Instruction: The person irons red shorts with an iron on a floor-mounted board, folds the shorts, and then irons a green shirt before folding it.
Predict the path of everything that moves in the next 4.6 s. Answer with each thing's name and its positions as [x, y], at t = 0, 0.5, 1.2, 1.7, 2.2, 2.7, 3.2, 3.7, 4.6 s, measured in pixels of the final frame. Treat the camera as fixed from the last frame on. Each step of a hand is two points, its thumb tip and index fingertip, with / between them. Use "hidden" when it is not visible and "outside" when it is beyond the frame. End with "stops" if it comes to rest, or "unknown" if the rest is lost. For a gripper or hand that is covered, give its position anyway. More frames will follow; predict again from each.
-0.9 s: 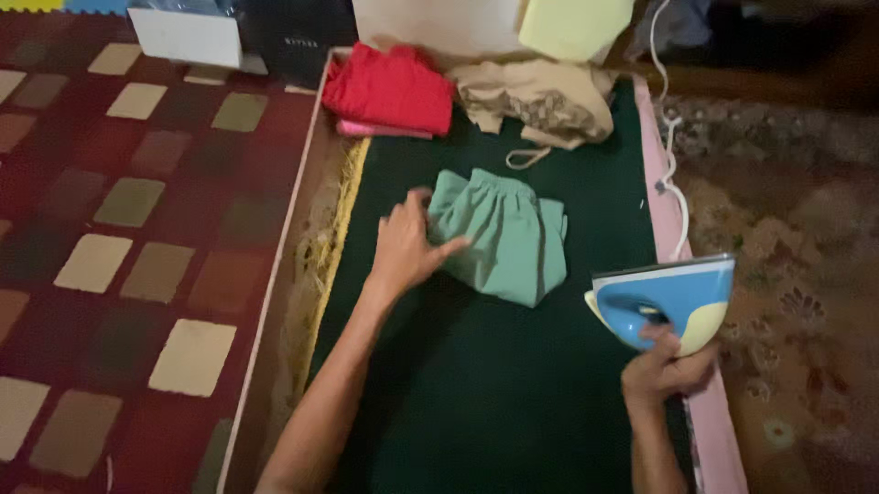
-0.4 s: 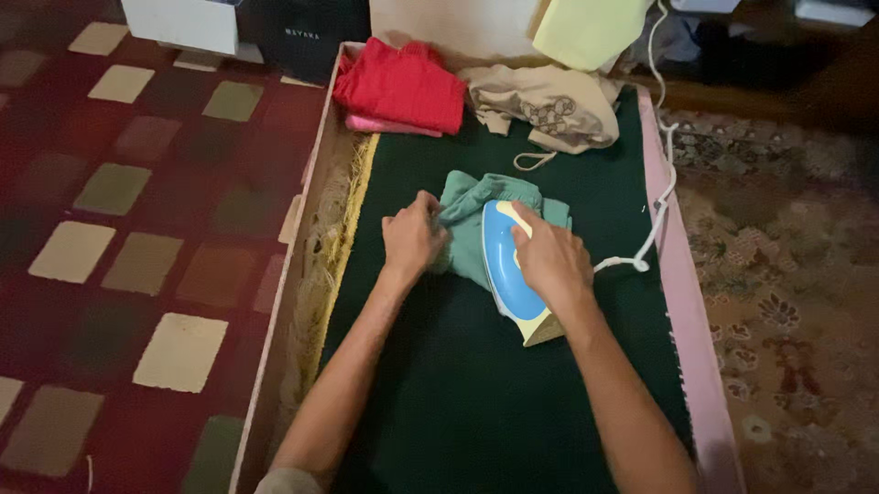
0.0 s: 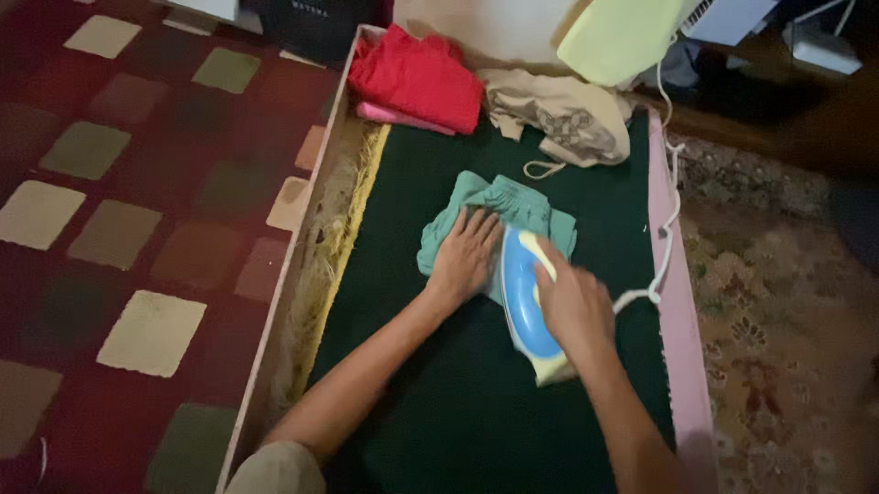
blue and yellow iron: [537, 302] [564, 320] [550, 300] [575, 320] [491, 237] [604, 338] [516, 286] [601, 376] [623, 343]
folded green garment: [500, 225] [505, 236] [505, 236] [505, 236] [505, 236] [505, 236] [497, 220] [511, 235] [429, 63]
left hand: [494, 256]/[499, 222] [472, 244]/[464, 205] [461, 236]/[449, 194] [456, 234]/[446, 196] [448, 229]/[434, 193] [450, 228]/[428, 191] [463, 238]/[423, 225] [474, 222]/[483, 222] [427, 100]/[406, 117]
right hand: [536, 262]/[543, 234] [558, 286]/[564, 254] [547, 265]/[551, 237] [570, 282]/[574, 255] [490, 205]/[493, 177] [601, 299]/[613, 277] [508, 246]/[515, 223] [592, 332]/[598, 306] [626, 339]/[643, 314]

